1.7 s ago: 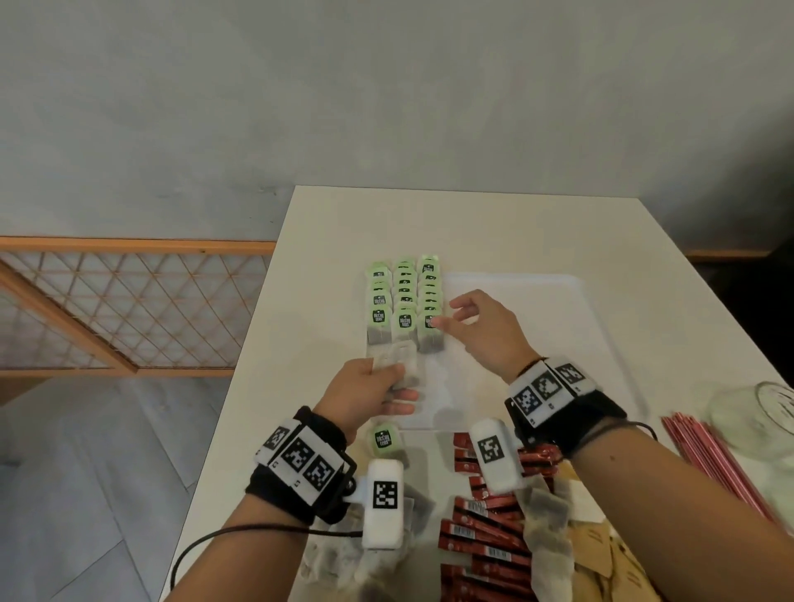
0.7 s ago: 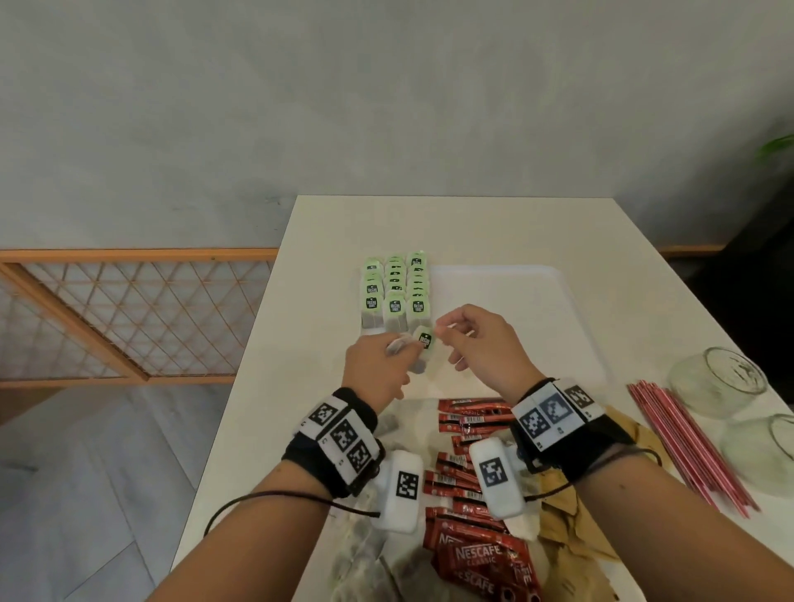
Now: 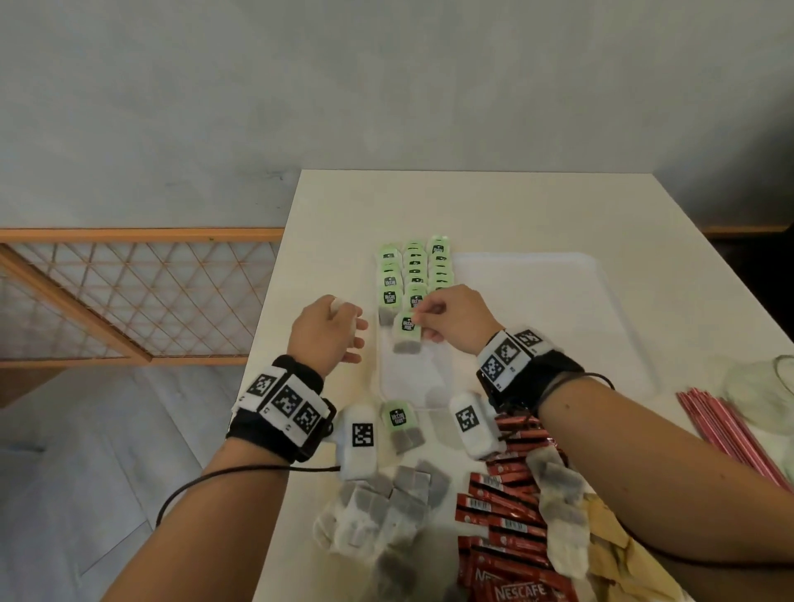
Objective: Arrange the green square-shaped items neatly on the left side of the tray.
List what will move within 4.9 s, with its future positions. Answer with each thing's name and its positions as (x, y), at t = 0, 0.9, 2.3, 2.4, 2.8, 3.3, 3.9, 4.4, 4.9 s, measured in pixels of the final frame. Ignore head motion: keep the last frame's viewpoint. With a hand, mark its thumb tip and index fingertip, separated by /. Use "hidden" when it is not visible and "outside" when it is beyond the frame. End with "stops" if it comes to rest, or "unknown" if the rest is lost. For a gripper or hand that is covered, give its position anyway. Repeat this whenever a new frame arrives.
green-tagged tea bag: (407, 330) hidden (416, 306) stops
green-tagged tea bag: (337, 305) (406, 319) (447, 320) stops
bunch of tea bags: (561, 509) (561, 509) (561, 509) (561, 509) (564, 488) (569, 508) (581, 497) (511, 450) (492, 424)
left hand: (349, 309)/(357, 315) (408, 316)/(394, 305) (420, 326)/(427, 325) (446, 339)/(450, 336) (585, 521)/(574, 449) (580, 526)/(575, 491) (569, 478)/(564, 465) (522, 460)/(513, 448) (513, 433)/(478, 393)
right hand: (417, 317)/(416, 315) (416, 307)/(422, 313) (469, 316)/(474, 304) (497, 331)/(499, 318) (596, 483)/(594, 450) (627, 489)/(639, 479) (612, 500)/(601, 482) (546, 471)/(574, 467) (562, 470)/(574, 476)

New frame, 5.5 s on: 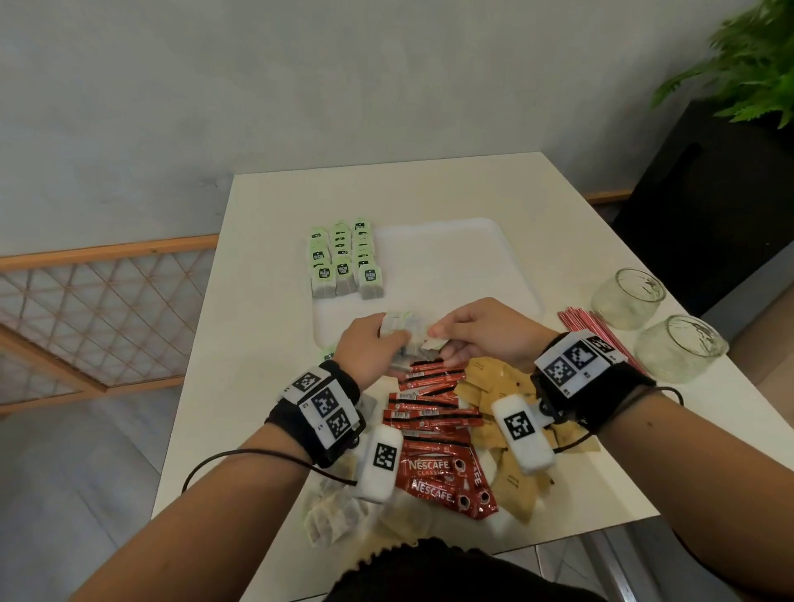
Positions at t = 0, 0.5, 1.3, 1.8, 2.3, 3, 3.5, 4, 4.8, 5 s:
bunch of tea bags: (402, 331) (329, 303) (316, 291) (338, 297) (325, 296) (281, 297) (326, 294) hidden hidden hidden
green-tagged tea bag: (433, 345) (368, 322) (345, 279) stops
green-tagged tea bag: hidden hidden hidden (363, 303) (352, 296) (325, 291) stops
green-tagged tea bag: hidden hidden hidden hidden hidden hidden hidden (373, 312) (389, 312) (383, 300)
left hand: (407, 332)/(415, 331) (328, 303)/(336, 301) (315, 291)/(321, 290) (348, 288)/(350, 292) (338, 291)/(346, 295) (290, 300)/(295, 292) (338, 313)/(342, 301) (363, 292)/(370, 311) (331, 291)/(333, 310) (312, 285)/(321, 299)
right hand: (434, 332)/(431, 337) (374, 313)/(376, 318) (340, 262)/(351, 258) (356, 286)/(367, 293) (351, 279)/(344, 272) (322, 275)/(324, 278) (325, 276)/(325, 274) (369, 289)/(382, 291) (388, 298)/(391, 296) (382, 284)/(386, 281)

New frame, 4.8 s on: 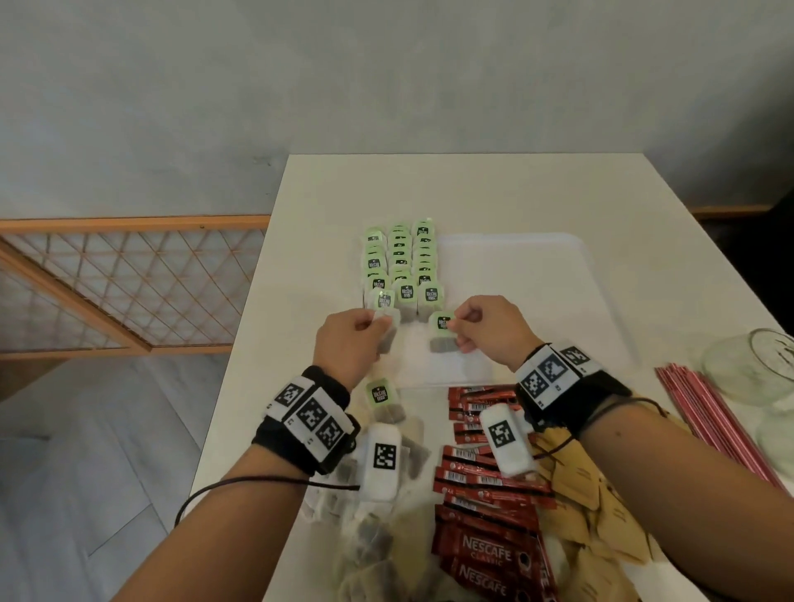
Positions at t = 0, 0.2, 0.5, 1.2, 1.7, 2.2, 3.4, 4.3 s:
green-tagged tea bag: (443, 330) (436, 315) (434, 314) (433, 305) stops
green-tagged tea bag: (387, 328) (375, 314) (386, 317) (404, 302) (412, 336) (405, 311) stops
bunch of tea bags: (388, 466) (388, 466) (388, 466) (388, 466) (388, 466) (388, 466) (428, 430) (502, 433)
left hand: (388, 315)/(388, 336) (366, 304)/(375, 321) (378, 310)/(382, 302) (430, 301)/(426, 291) (400, 329)/(397, 321) (375, 294)/(368, 294) (426, 456)/(422, 424) (385, 396)/(373, 373)
right hand: (450, 325)/(454, 324) (445, 307)/(450, 304) (437, 294)/(450, 282) (414, 284)/(426, 295) (412, 321)/(419, 327) (407, 296)/(412, 301) (470, 456)/(472, 417) (509, 417)/(508, 422)

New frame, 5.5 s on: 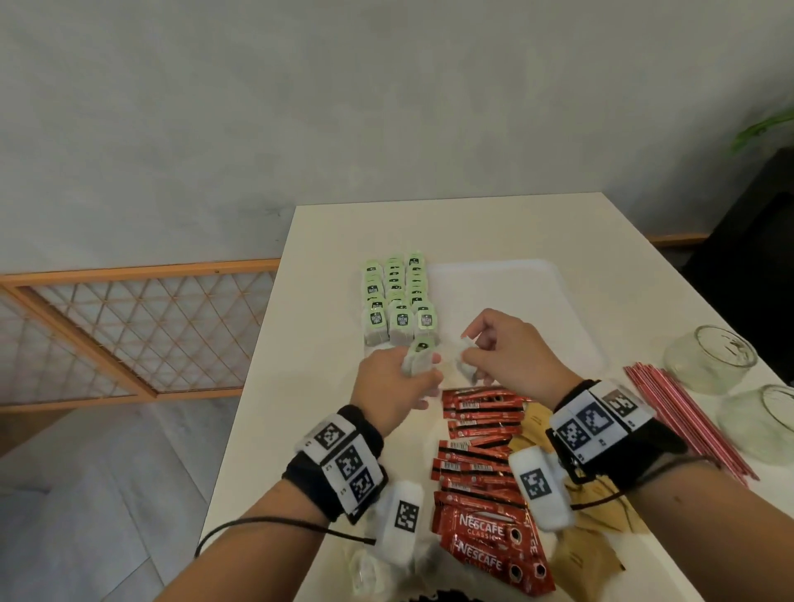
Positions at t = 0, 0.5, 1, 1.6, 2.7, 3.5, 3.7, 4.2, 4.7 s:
green-tagged tea bag: (421, 354) (390, 339) (351, 336) (371, 328) (356, 346) (379, 323) (407, 312) (437, 350) (430, 333)
green-tagged tea bag: (468, 364) (415, 351) (400, 336) hidden (398, 322) hidden hidden hidden hidden
green-tagged tea bag: hidden hidden hidden (412, 339) (385, 364) (398, 341) (402, 335) stops
left hand: (436, 372)/(437, 363) (407, 359)/(410, 357) (366, 358)/(376, 344) (390, 342)/(390, 334) (368, 359)/(368, 363) (381, 331)/(384, 335) (383, 336)/(385, 335) (370, 336)/(374, 350) (368, 332)/(375, 331)
right hand: (467, 354)/(466, 341) (424, 344)/(416, 346) (403, 329)/(409, 330) (411, 330)/(423, 331) (389, 348)/(391, 351) (386, 320)/(390, 323) (414, 311)/(421, 317) (438, 345)/(443, 346) (431, 325)/(436, 316)

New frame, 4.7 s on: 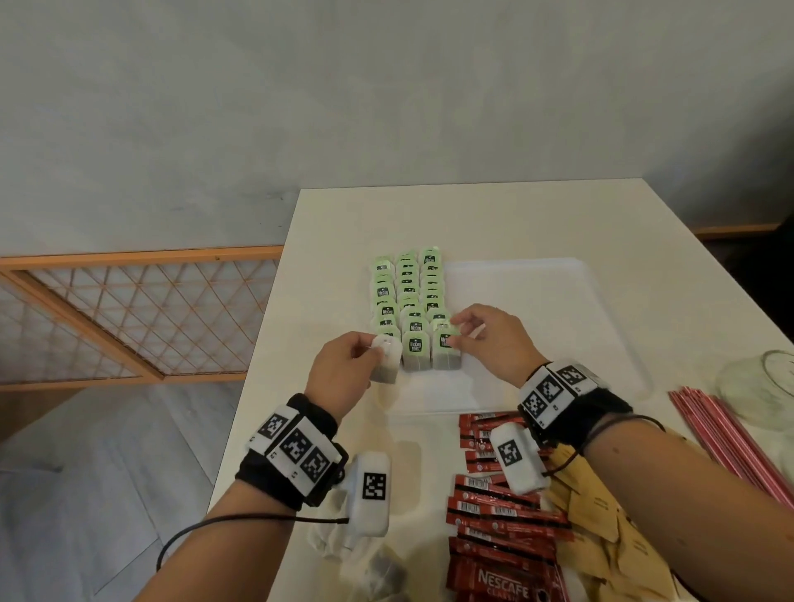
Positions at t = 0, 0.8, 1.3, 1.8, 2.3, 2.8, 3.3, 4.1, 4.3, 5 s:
green-tagged tea bag: (386, 357) (428, 353) (416, 364) stops
bunch of tea bags: (380, 571) (380, 571) (380, 571) (380, 571) (380, 571) (418, 538) (477, 504) (475, 511) (478, 505) (491, 545)
left hand: (377, 347)/(385, 345) (454, 354)/(431, 349) (405, 360)/(406, 375) (411, 357)/(402, 343) outside/(420, 531) (409, 555)/(406, 544) (513, 521)/(499, 489) (455, 539)/(438, 520) (467, 534)/(463, 512) (446, 543)/(447, 506)
right hand: (449, 338)/(454, 327) (430, 329)/(447, 348) (464, 329)/(463, 349) (461, 358)/(469, 357) (495, 469)/(495, 458) (502, 525)/(503, 510) (483, 532)/(495, 525) (506, 564)/(477, 520) (493, 553)/(471, 508) (499, 583)/(478, 540)

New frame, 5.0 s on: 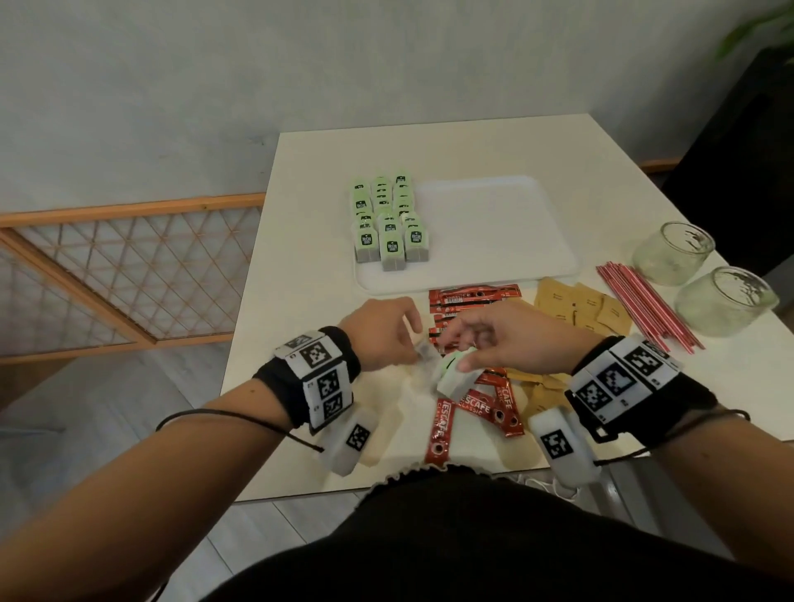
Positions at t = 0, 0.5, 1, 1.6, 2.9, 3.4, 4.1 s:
bunch of tea bags: (455, 375) (442, 350) (443, 344) (444, 303) (391, 265) (348, 264) (343, 249)
small clump of tea bags: hidden (353, 352) (402, 337) hidden hidden hidden hidden
green-tagged tea bag: hidden hidden hidden hidden (431, 264) (383, 268) (364, 245)
left hand: (418, 359)/(418, 334) (371, 363)/(337, 323) (398, 352)/(383, 332) (434, 281)/(428, 287) (407, 249)/(402, 248) (348, 246)/(355, 248) (358, 236)/(358, 235)
right hand: (455, 366)/(440, 344) (445, 338)/(443, 329) (444, 334)/(440, 326) (455, 282)/(449, 283) (449, 250)/(432, 246) (380, 253)/(377, 256) (356, 218)/(362, 227)

